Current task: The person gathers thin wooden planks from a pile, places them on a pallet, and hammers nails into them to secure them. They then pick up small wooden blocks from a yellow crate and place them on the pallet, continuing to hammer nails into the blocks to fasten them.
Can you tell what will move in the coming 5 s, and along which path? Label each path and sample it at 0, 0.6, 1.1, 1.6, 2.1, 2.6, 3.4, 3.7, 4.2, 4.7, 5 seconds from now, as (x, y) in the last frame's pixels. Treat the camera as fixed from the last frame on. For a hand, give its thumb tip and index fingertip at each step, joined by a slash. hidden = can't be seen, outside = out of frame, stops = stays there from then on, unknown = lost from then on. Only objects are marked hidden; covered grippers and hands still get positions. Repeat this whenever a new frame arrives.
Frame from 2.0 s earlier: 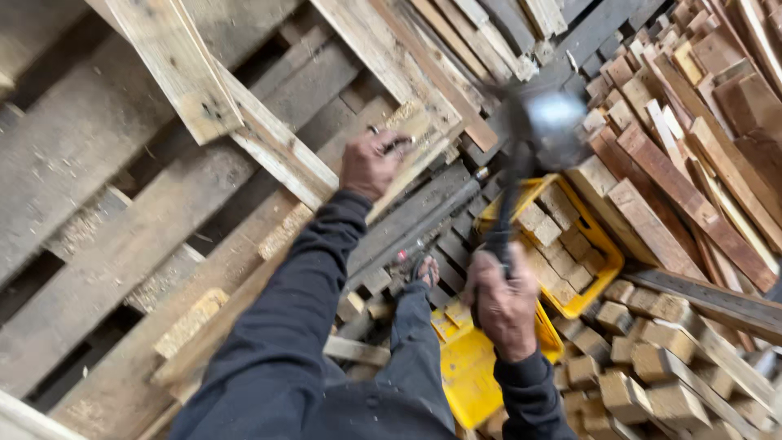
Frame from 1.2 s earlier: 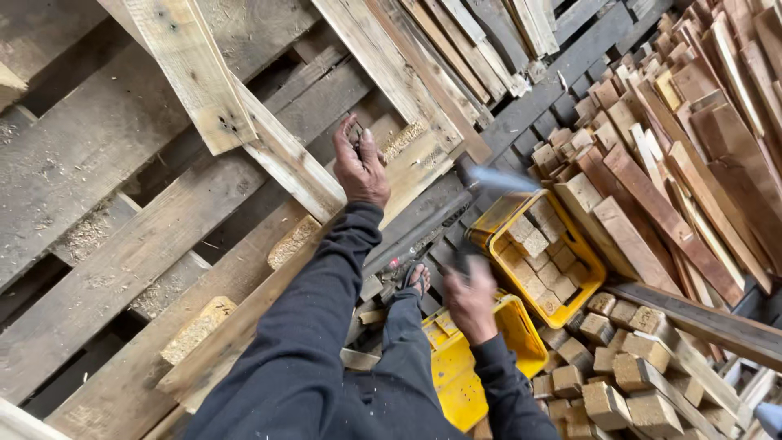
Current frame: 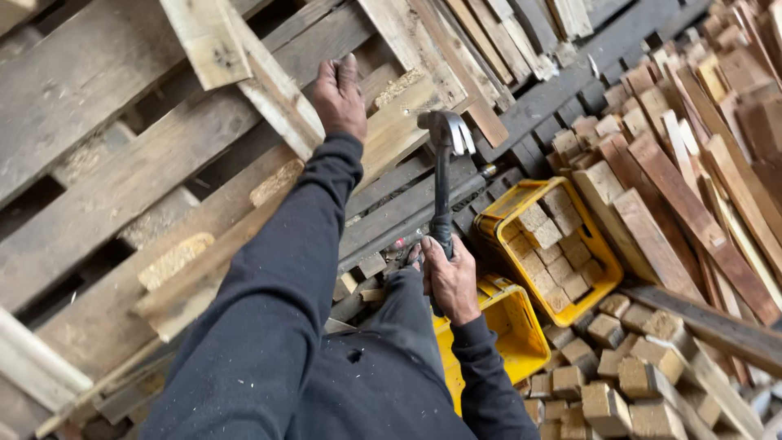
black-handled claw hammer: (442, 183) (406, 172) (354, 68) (355, 89) (355, 89) (355, 89) (355, 89) (354, 81) (372, 63) (418, 201) (417, 225)
bunch of dark nails: hidden hidden hidden hidden hidden hidden (267, 212) (277, 229) (260, 210) (299, 248) (275, 227)
long pale wooden plank: (293, 205) (293, 205) (295, 191) (310, 191) (321, 189) (322, 190) (299, 192) stops
left hand: (346, 45)/(350, 68) (304, 222)/(243, 178) (313, 214)/(268, 179) (321, 228)/(272, 193) (312, 233)/(267, 189) (308, 237)/(266, 194) (295, 215)/(271, 199) (273, 202)/(279, 199) (252, 179)/(258, 176) (276, 223)/(290, 230) (276, 198)/(286, 206)
right hand: (428, 244)/(426, 252) (423, 233)/(430, 216) (373, 116)/(382, 81) (342, 203)/(346, 196) (337, 178)/(282, 183) (342, 181)/(302, 203) (353, 200)/(349, 212) (377, 115)/(392, 98) (395, 97)/(416, 81) (399, 265)/(409, 264) (409, 285)/(413, 289)

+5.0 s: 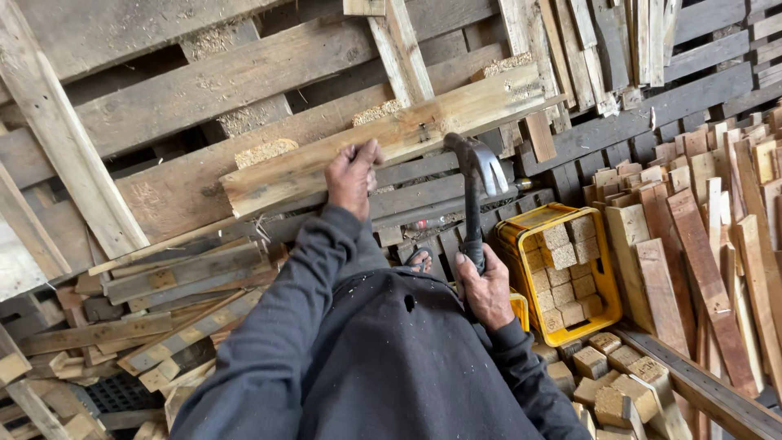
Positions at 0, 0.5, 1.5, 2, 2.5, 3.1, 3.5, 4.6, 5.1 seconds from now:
black-handled claw hammer: (473, 208) (459, 196) (464, 167) (493, 137) (476, 157) (476, 160) (445, 179) (429, 193) (432, 191)
bunch of dark nails: (362, 165) (372, 118) (357, 106) (357, 103) (357, 96) (347, 93) (366, 123) (352, 174) (355, 178)
left hand: (374, 140)/(376, 150) (410, 123)/(404, 119) (364, 85)/(368, 97) (361, 80)/(361, 91) (358, 75)/(363, 78) (348, 72)/(351, 68) (355, 95)/(376, 95) (354, 136)/(357, 149) (366, 142)/(358, 155)
right hand: (458, 254)/(460, 260) (450, 227)/(454, 239) (458, 194)/(456, 214) (476, 174)/(474, 186) (468, 194)/(467, 208) (455, 206)/(455, 221) (434, 206)/(436, 227) (419, 215)/(414, 240) (422, 214)/(415, 236)

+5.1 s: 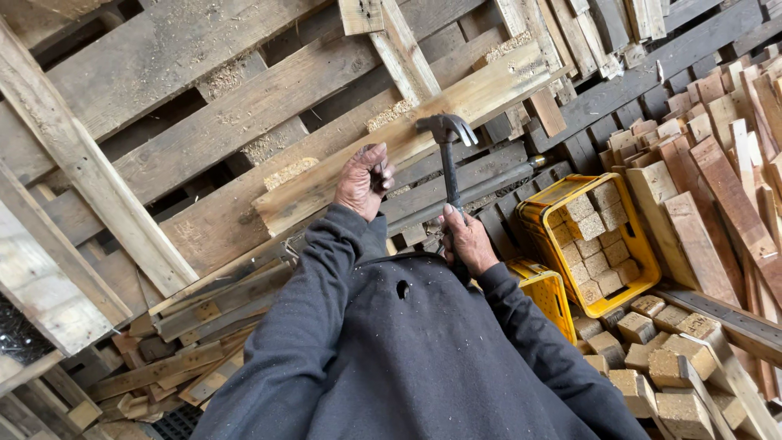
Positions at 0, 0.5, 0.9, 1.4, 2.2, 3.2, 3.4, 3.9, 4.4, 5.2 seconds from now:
black-handled claw hammer: (450, 178) (448, 184) (448, 192) (447, 197) (658, 252) (482, 138) (440, 154) (425, 147) (411, 86) (399, 97)
bunch of dark nails: (376, 178) (361, 148) (373, 144) (374, 147) (340, 105) (291, 130) (245, 205) hidden hidden (254, 209)
long pale wooden plank: (406, 138) (406, 138) (406, 138) (406, 138) (406, 138) (406, 138) (406, 138) (406, 138) (406, 138) (390, 130)
left hand: (381, 142)/(375, 156) (383, 134)/(386, 136) (405, 135)/(402, 126) (406, 142)/(406, 132) (345, 80)/(337, 84) (288, 104)/(299, 112) (250, 174)/(250, 177) (258, 188)/(263, 204) (274, 197)/(274, 221) (272, 195)/(268, 197)
right hand: (445, 202)/(441, 225) (441, 210)/(438, 225) (439, 223)/(443, 236) (447, 230)/(452, 237) (550, 255)/(510, 211) (471, 191)/(472, 200) (442, 193)/(449, 207) (434, 188)/(445, 188) (432, 118)/(440, 92) (310, 207)/(296, 169)

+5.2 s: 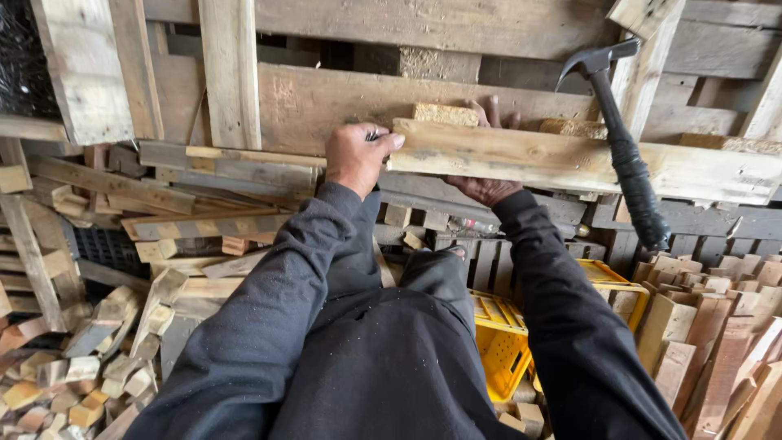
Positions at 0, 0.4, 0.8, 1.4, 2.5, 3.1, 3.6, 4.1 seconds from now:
black-handled claw hammer: (618, 137) (618, 137) (618, 137) (618, 137) (618, 137) (618, 137) (625, 128) (500, 228)
bunch of dark nails: (373, 137) (368, 137) hidden hidden (383, 171) (367, 180) (403, 160) (407, 167)
small chipboard block: (445, 115) (422, 117) (422, 118) (418, 118) (428, 116) stops
left hand: (404, 137)/(393, 134) (408, 133)/(381, 103) (398, 184)/(399, 103) (398, 181)/(399, 108) (410, 172)/(384, 131) (360, 158)/(373, 156) (408, 139)/(402, 137) (419, 137)/(418, 141)
right hand: (427, 173)/(434, 123) (411, 170)/(414, 118) (413, 171)/(421, 116) (408, 173)/(417, 122) (422, 169)/(437, 113) (503, 241)/(517, 200) (627, 186)/(644, 187) (481, 280)/(482, 278)

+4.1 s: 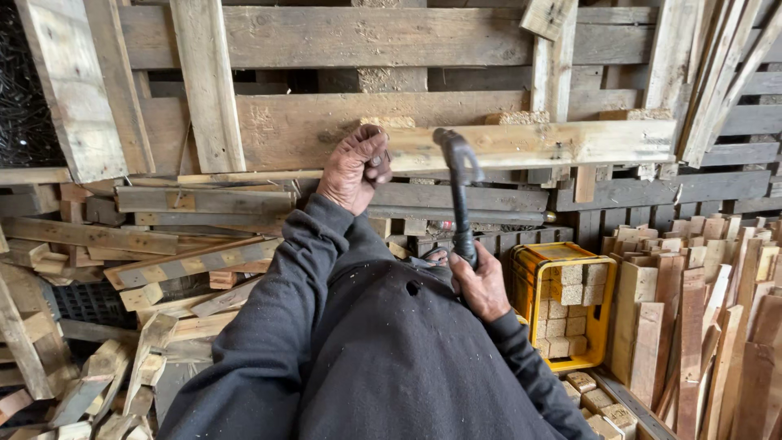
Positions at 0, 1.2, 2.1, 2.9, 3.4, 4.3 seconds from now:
black-handled claw hammer: (461, 208) (474, 211) (458, 214) (471, 203) (466, 138) (479, 201)
bunch of dark nails: (373, 163) (383, 137) (347, 148) (355, 145) hidden hidden
left hand: (378, 136)/(379, 140) (417, 142)/(414, 136) (372, 144)/(358, 143) (373, 142)/(363, 140) (373, 141)/(363, 138) (348, 103)/(339, 123)
right hand: (453, 255)/(454, 254) (464, 252)/(461, 258) (456, 251)/(455, 262) (506, 215)/(523, 196) (466, 178)/(474, 193) (471, 252)/(471, 251)

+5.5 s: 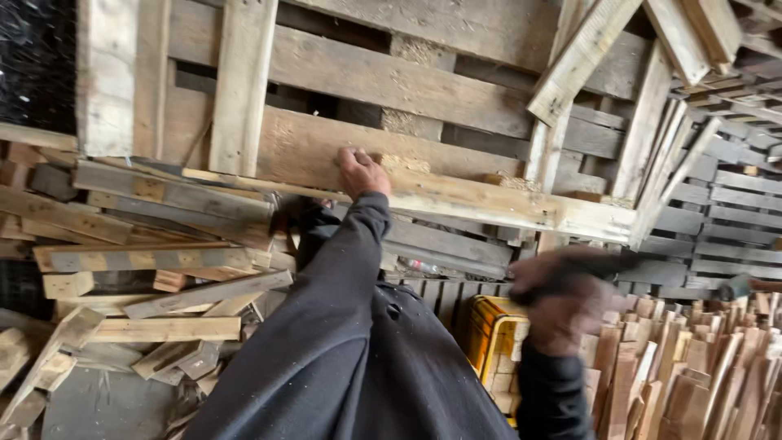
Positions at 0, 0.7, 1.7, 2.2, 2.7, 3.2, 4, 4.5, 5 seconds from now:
black-handled claw hammer: (593, 266) (451, 249) (436, 258) (434, 259) (455, 255) (455, 254) (493, 240) (386, 153) (357, 46)
bunch of dark nails: hidden (359, 175) (374, 184) (374, 190) hidden hidden hidden hidden hidden
left hand: (358, 137)/(357, 141) (353, 143)/(355, 145) (397, 186)/(397, 179) (400, 189)/(399, 180) (378, 221)/(381, 143) (382, 214)/(392, 148) (374, 212)/(386, 150) (372, 188)/(369, 152) (365, 169)/(363, 179)
right hand: (581, 301)/(540, 283) (443, 276)/(448, 275) (424, 283)/(424, 287) (425, 290)/(426, 292) (438, 293)/(441, 295) (451, 285)/(450, 286) (461, 294)/(453, 295) (384, 190)/(397, 197) (384, 140)/(389, 124)

